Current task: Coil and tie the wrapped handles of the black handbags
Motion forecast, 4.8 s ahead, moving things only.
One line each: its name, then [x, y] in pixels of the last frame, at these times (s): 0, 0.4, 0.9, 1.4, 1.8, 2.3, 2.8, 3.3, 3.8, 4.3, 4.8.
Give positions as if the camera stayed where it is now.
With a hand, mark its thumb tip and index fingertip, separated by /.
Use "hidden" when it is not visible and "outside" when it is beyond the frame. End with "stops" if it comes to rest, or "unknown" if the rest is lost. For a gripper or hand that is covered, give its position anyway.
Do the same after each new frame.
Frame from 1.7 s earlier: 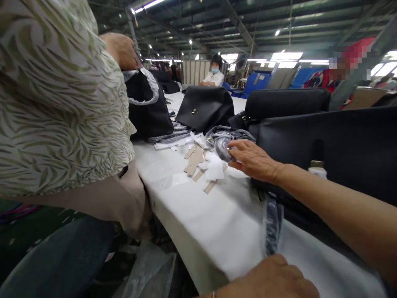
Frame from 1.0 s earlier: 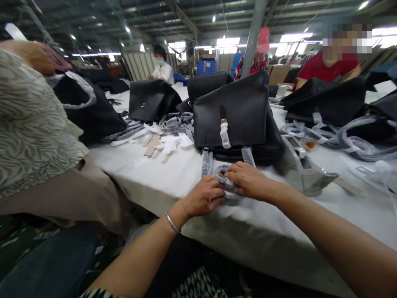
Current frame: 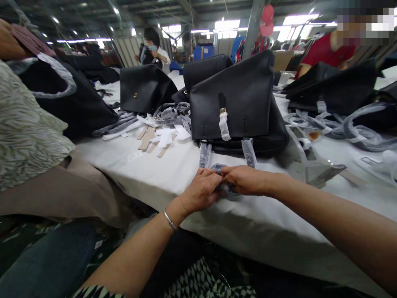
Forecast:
coiled plastic-wrapped strap: [221, 177] [225, 177] [219, 178] [213, 172] [222, 177] [223, 171] [218, 168] [224, 179] [222, 175] [225, 180] [221, 176]
tan cardboard strip: [163, 151] [163, 151] [163, 151] [163, 151] [219, 161] [269, 239] [252, 228] [235, 219] [236, 219] [227, 219] [227, 219]
left hand: [223, 193]/[222, 184] [224, 193]/[222, 184] [220, 193]/[220, 189] [219, 189]/[220, 188] [221, 193]/[221, 186] [220, 185]/[221, 176] [218, 182]/[219, 172] [223, 195]/[227, 187] [222, 192]/[226, 185] [221, 194]/[229, 187] [222, 193]/[223, 189]
right hand: [234, 187]/[231, 192] [241, 178]/[227, 185] [185, 150]/[181, 153] [160, 153]/[164, 154] [194, 135]/[197, 137] [248, 208]/[250, 202] unknown

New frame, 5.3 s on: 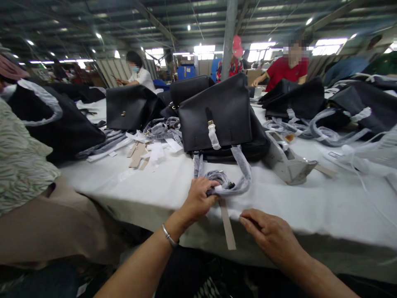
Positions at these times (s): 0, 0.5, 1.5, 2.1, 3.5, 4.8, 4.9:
coiled plastic-wrapped strap: [218, 181] [200, 170] [199, 169] [203, 169] [217, 181] [218, 186] [217, 187]
tan cardboard strip: [227, 225] [228, 216] [240, 181] [267, 170] [273, 184] stops
white paper strip: [206, 207] [206, 207] [206, 207] [206, 207] [226, 216] [224, 218] [223, 218]
left hand: [217, 197]/[219, 188] [196, 177]/[194, 172] [195, 181]/[197, 172] [196, 181]/[196, 172] [221, 202]/[217, 179] [222, 208]/[223, 189] [219, 205]/[223, 191]
right hand: [243, 216]/[240, 218] [224, 202]/[224, 201] [234, 175]/[237, 182] [268, 170]/[265, 171] [216, 187]/[216, 191] [223, 188]/[222, 187] [224, 189]/[222, 188]

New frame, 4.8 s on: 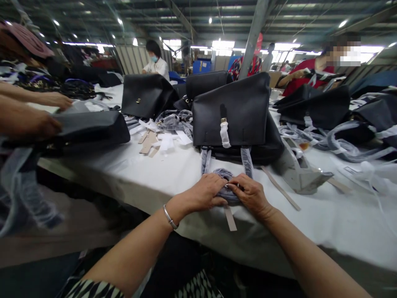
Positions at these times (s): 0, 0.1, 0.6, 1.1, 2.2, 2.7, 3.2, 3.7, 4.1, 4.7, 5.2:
white paper strip: [229, 214] [229, 214] [226, 212] [223, 209] [219, 198] [219, 192] [221, 191] [222, 190] [224, 191] [223, 193] hidden
left hand: [226, 205]/[229, 187] [223, 202]/[229, 189] [222, 198]/[227, 175] [223, 200]/[229, 182] [222, 198]/[227, 190] [219, 198]/[226, 177] [223, 197]/[225, 173] [221, 195]/[224, 184] [223, 196]/[228, 188] [223, 196]/[226, 191] [223, 197]/[226, 191]
right hand: [230, 186]/[228, 185] [231, 187]/[229, 186] [228, 189]/[224, 183] [227, 184]/[223, 184] [223, 215]/[214, 209] [224, 186]/[219, 185] [224, 183]/[224, 186] [218, 180]/[226, 184] [223, 179]/[228, 180] [225, 177]/[226, 180] [225, 175]/[226, 179]

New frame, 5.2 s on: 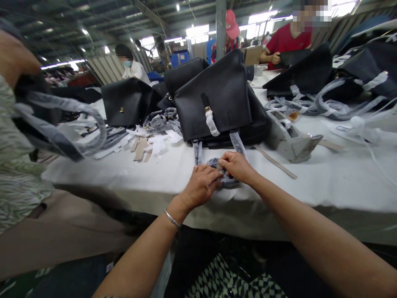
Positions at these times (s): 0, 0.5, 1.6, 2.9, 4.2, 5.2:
black handbag with wrapped handles: [217, 103] [214, 101] [209, 109] [211, 112] [208, 106] [206, 107]
right hand: [219, 161]/[221, 165] [220, 161]/[222, 166] [220, 172]/[222, 173] [223, 189]/[215, 186] [256, 180]/[250, 179] [257, 180]/[251, 178]

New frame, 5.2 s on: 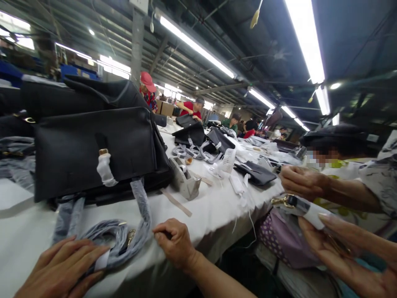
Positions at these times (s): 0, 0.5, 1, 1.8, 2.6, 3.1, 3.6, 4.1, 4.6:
black handbag with wrapped handles: [95, 153] [94, 153] [99, 153] [102, 152] [105, 153] [105, 151] [95, 154] [93, 155] [87, 156]
coiled plastic-wrapped strap: [103, 241] [103, 241] [105, 240] [105, 241] [105, 242] [105, 241] [99, 246] [93, 247] [90, 248]
piece of clear tape: hidden hidden hidden hidden [198, 180] [196, 186] [189, 191] [91, 271] [94, 269]
right hand: [156, 235]/[150, 235] [164, 224]/[160, 221] [190, 170]/[191, 176] [192, 173]/[194, 175] [201, 182]/[204, 184] [196, 186]/[199, 189] [188, 195]/[194, 198] [83, 273]/[95, 278] [92, 273]/[92, 282]

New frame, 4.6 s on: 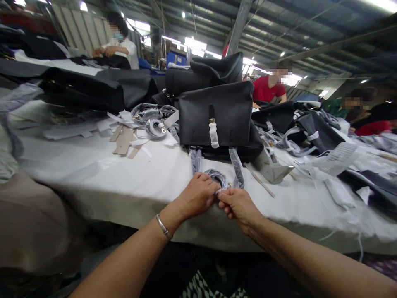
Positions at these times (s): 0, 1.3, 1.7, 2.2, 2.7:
black handbag with wrapped handles: [217, 120] [227, 119] [225, 117] [227, 116] [231, 115]
coiled plastic-wrapped strap: [215, 181] [214, 173] [212, 170] [214, 171] [215, 168]
white paper strip: [219, 192] [212, 178] [209, 176] stops
left hand: [215, 196]/[220, 191] [213, 188]/[213, 175] [213, 184]/[210, 171] stops
right hand: [217, 195]/[220, 200] [216, 189]/[216, 189] [213, 185]/[213, 185] [214, 183]/[220, 181] [213, 180]/[217, 180]

